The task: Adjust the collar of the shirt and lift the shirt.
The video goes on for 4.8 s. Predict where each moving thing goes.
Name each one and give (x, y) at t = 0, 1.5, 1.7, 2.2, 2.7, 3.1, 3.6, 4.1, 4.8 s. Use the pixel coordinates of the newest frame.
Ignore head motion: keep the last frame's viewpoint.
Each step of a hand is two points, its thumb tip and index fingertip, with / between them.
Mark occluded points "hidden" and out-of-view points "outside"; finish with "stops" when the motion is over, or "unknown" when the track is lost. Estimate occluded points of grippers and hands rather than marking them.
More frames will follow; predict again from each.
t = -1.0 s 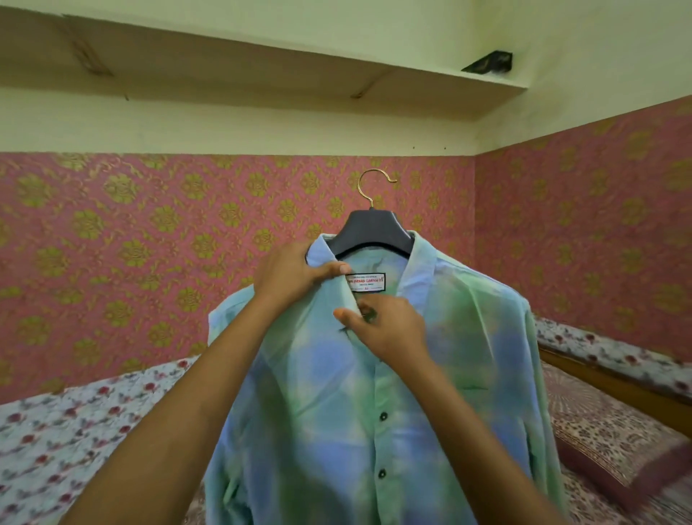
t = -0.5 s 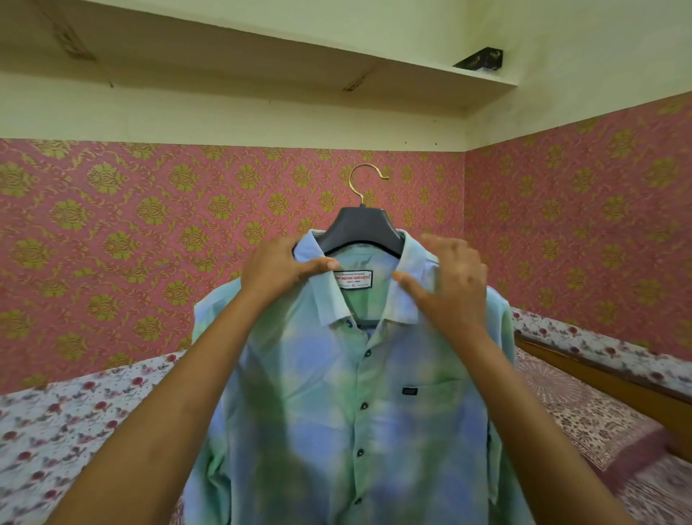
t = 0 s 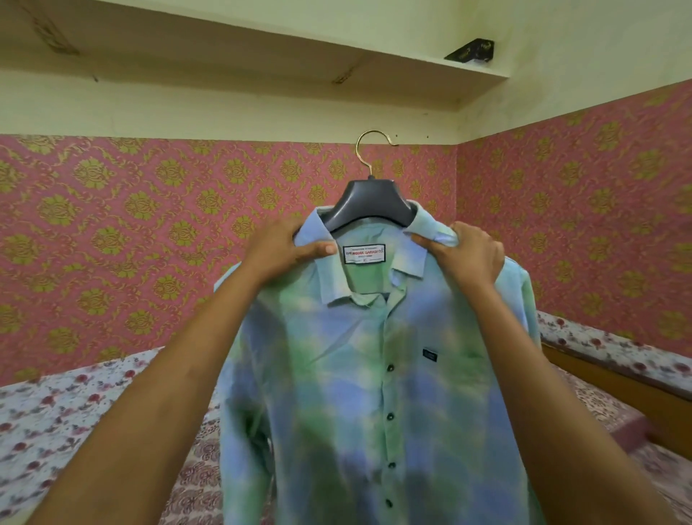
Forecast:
blue-green plaid shirt: (384, 373) (374, 381) (374, 374) (379, 379) (388, 386) (399, 389) (397, 395) (400, 407) (387, 405)
dark hanger with metal hook: (371, 200) (342, 207) (352, 206) (373, 222) (381, 231) (397, 229) (402, 235) (387, 248) (379, 249)
left hand: (340, 244)/(314, 239) (312, 246)/(269, 252) (320, 243)/(281, 252) (276, 238)/(285, 246) (268, 287)/(269, 289) (283, 293)/(274, 286) (275, 290)/(282, 293) (261, 330)/(265, 328) (341, 277)/(326, 287)
right hand: (413, 233)/(454, 251) (517, 238)/(526, 277) (483, 232)/(481, 241) (409, 251)/(448, 270) (415, 258)/(456, 279) (428, 258)/(470, 283) (438, 267)/(483, 288) (422, 274)/(464, 289) (412, 278)/(458, 294)

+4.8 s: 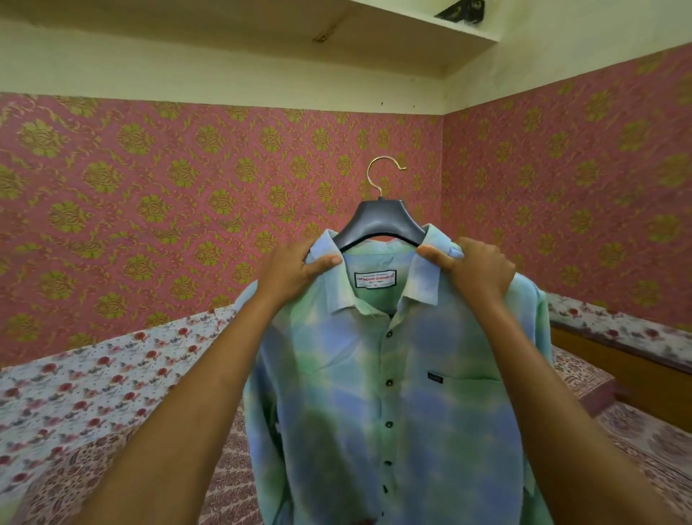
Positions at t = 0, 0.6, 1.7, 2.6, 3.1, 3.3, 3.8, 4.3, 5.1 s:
blue-green plaid shirt: (391, 384) (467, 411) hidden hidden hidden hidden hidden hidden hidden
dark hanger with metal hook: (379, 219) (485, 214) hidden hidden hidden hidden hidden hidden hidden
left hand: (340, 250)/(320, 262) (426, 252)/(388, 260) unknown
right hand: (415, 250)/(463, 267) (530, 256)/(585, 284) unknown

